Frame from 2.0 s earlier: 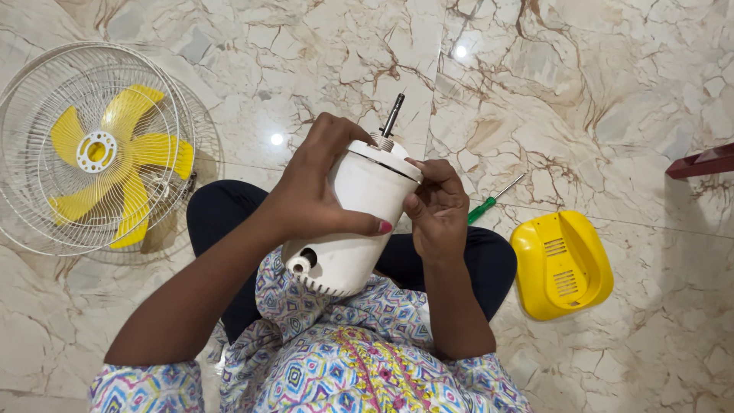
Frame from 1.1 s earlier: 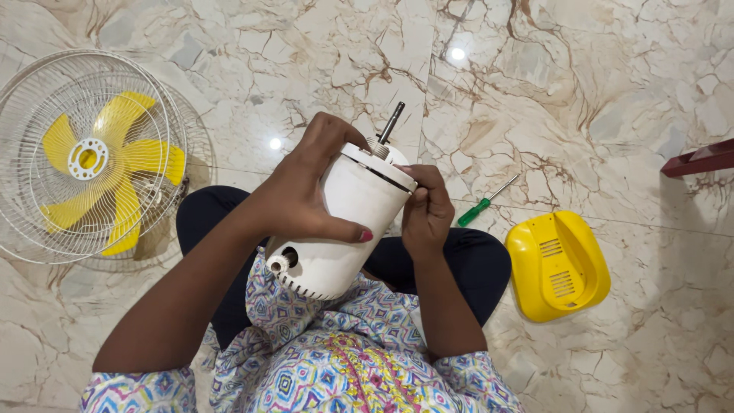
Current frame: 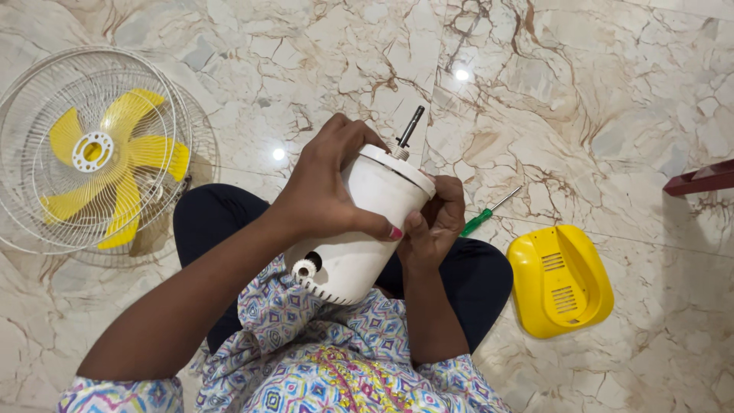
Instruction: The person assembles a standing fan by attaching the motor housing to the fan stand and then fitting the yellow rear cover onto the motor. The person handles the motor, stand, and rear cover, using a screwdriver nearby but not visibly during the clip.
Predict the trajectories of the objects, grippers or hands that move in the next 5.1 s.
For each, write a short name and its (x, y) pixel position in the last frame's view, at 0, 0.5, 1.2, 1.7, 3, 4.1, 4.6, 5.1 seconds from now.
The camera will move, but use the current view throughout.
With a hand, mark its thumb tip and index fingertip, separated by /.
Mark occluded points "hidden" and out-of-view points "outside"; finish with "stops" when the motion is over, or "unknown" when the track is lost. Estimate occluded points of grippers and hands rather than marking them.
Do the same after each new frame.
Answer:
white fan motor housing with stand: (364, 221) (384, 223) (377, 234) (374, 232) (470, 202) (440, 228) (442, 238) (453, 219)
left hand: (389, 229)/(376, 157) (413, 226)/(402, 157) (407, 229)/(399, 166) (407, 218)/(395, 158) (443, 202)/(456, 113) (434, 175)/(445, 181) (427, 203)/(437, 199) (440, 147)/(447, 169)
right hand: (414, 215)/(431, 182) (426, 214)/(452, 166) (407, 240)/(444, 180) (370, 305)/(454, 188) (454, 251)/(543, 206) (443, 282)/(502, 220) (445, 272)/(495, 230) (465, 273)/(517, 200)

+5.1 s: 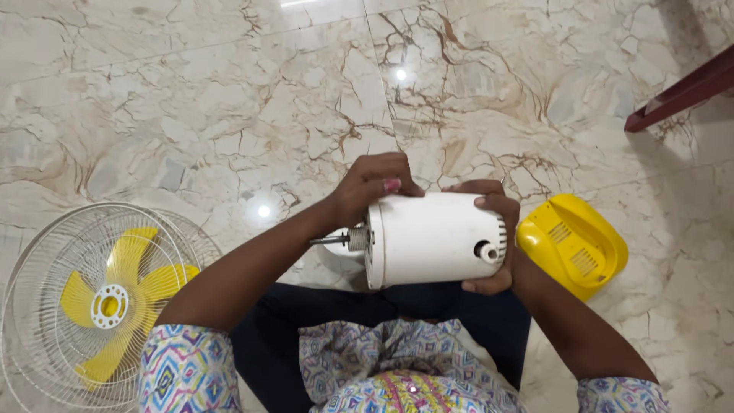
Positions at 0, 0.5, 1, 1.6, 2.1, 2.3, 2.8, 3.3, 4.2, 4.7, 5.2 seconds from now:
white fan motor housing with stand: (434, 239) (424, 243) (429, 205) (424, 212) (421, 217) (417, 227) (393, 274) (409, 248) (426, 207) (422, 184) (403, 224)
left hand: (392, 181)/(411, 195) (346, 172)/(412, 196) (347, 179)/(381, 193) (342, 185)/(368, 199) (338, 202)/(369, 189) (337, 199)/(368, 192) (323, 205)/(362, 224) (358, 170)/(374, 214) (361, 200)/(370, 189) (369, 204)/(377, 185) (378, 220)/(372, 207)
right hand: (467, 283)/(480, 200) (478, 262)/(470, 186) (432, 242)/(513, 198) (386, 274)/(497, 212) (378, 278)/(496, 220) (417, 286)/(512, 205) (450, 311)/(427, 228) (473, 270)/(443, 212) (494, 187)/(471, 153) (444, 223)/(495, 164) (444, 221)/(409, 210)

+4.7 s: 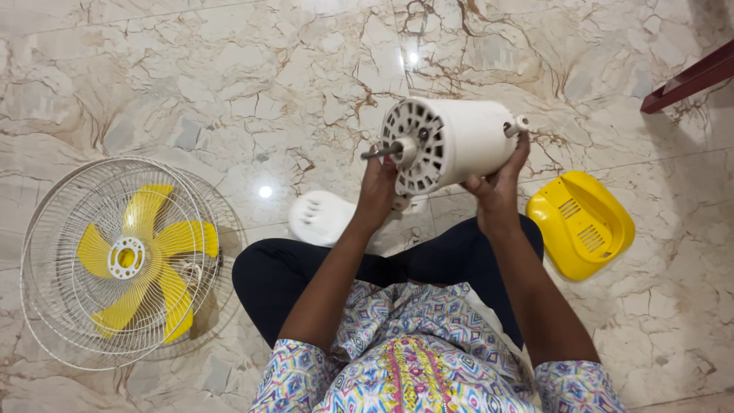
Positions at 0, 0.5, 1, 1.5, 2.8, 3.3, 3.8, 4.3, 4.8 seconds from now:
white fan motor housing with stand: (447, 143) (419, 185) (408, 200) (411, 201) (412, 202) (409, 201) (406, 199) stops
left hand: (392, 162)/(399, 145) (398, 179)/(390, 167) (387, 191)/(379, 184) (376, 169)/(380, 186) (388, 165)/(392, 183) (385, 169)/(386, 183) (384, 193)/(364, 179) (393, 209)/(377, 174) (389, 201)/(381, 181)
right hand: (472, 179)/(520, 127) (458, 184)/(423, 173) (437, 198)/(408, 198) (425, 161)/(430, 177) (382, 159)/(404, 176) (382, 152)/(392, 176) (436, 178)/(436, 178) (424, 206)/(423, 193) (424, 208)/(428, 191)

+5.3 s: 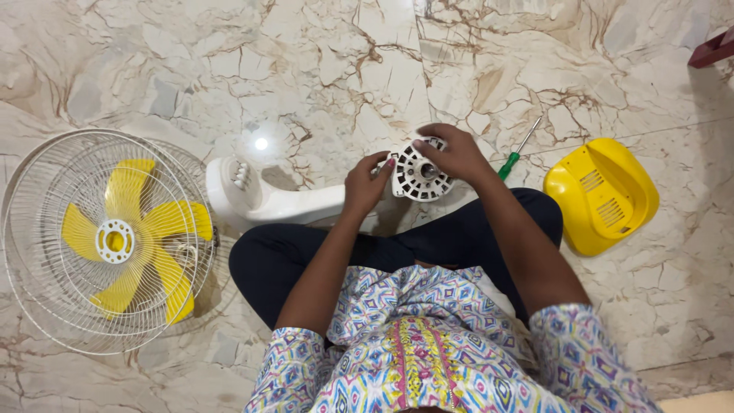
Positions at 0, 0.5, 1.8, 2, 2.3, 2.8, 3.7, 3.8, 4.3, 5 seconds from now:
white fan motor housing with stand: (423, 171) (424, 172) (423, 172) (424, 172) (423, 171) (421, 168) (418, 163) stops
left hand: (392, 164)/(386, 155) (392, 163)/(389, 152) (410, 149)/(406, 139) (410, 149)/(405, 132) (408, 145)/(412, 133) (407, 144)/(410, 136) (418, 155)/(411, 125) (417, 155)/(410, 124) (416, 151)/(409, 119) (414, 188)/(405, 139)
right hand: (417, 145)/(422, 132) (394, 155)/(407, 147) (416, 121)/(431, 144) (416, 121)/(433, 144) (419, 118)/(431, 143) (430, 112)/(426, 133) (437, 125)/(439, 151) (437, 124)/(439, 151) (442, 120)/(437, 136) (426, 199)/(438, 127)

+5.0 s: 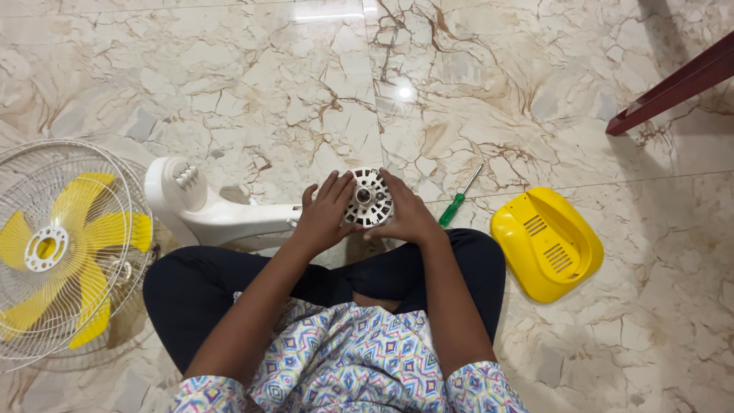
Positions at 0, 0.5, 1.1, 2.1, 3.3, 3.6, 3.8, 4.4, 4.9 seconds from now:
white fan motor housing with stand: (366, 198) (368, 200) (369, 202) (369, 205) (367, 212) (370, 213) (374, 221) (376, 232) (373, 232)
left hand: (361, 229)/(353, 180) (362, 237)/(362, 174) (361, 235)/(363, 173) (339, 197)/(337, 186) (347, 205)/(341, 188) (351, 210)/(339, 192) (349, 207)/(342, 197) (347, 214)/(351, 214) (347, 210)/(352, 211)
right hand: (370, 239)/(384, 172) (371, 235)/(382, 174) (370, 234)/(380, 172) (381, 202)/(387, 179) (353, 183)/(377, 191) (355, 185)/(380, 189) (357, 192)/(376, 196) (356, 207)/(373, 209) (354, 208)/(373, 207)

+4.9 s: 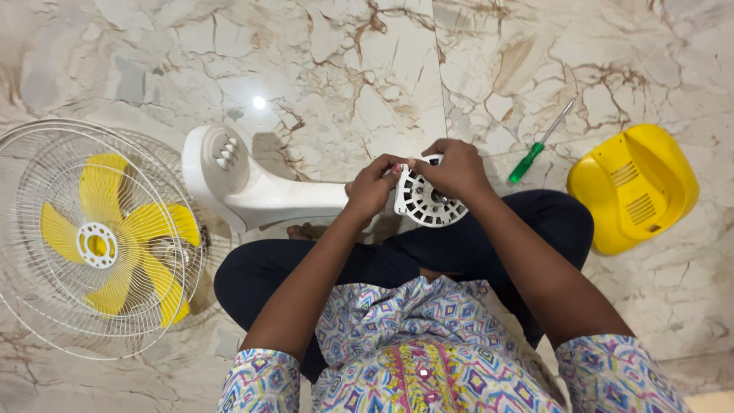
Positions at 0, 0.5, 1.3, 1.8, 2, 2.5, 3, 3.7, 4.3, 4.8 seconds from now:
white fan motor housing with stand: (434, 192) (439, 188) (429, 176) (435, 176) (434, 173) (433, 166) (438, 152) (436, 139) (433, 134) (432, 132)
left hand: (401, 167)/(406, 165) (403, 163)/(409, 152) (400, 194)/(404, 149) (405, 193)/(416, 135) (402, 191)/(415, 133) (404, 190)/(410, 127) (399, 139)/(399, 128) (400, 106)/(402, 121) (395, 100)/(403, 111) (392, 104)/(399, 110)
right hand: (411, 166)/(431, 157) (415, 163)/(429, 155) (419, 212)/(460, 145) (423, 212)/(460, 139) (424, 208)/(458, 136) (425, 208)/(461, 127) (487, 140)/(478, 125) (479, 117)/(456, 118) (475, 112)/(459, 117) (476, 113)/(460, 113)

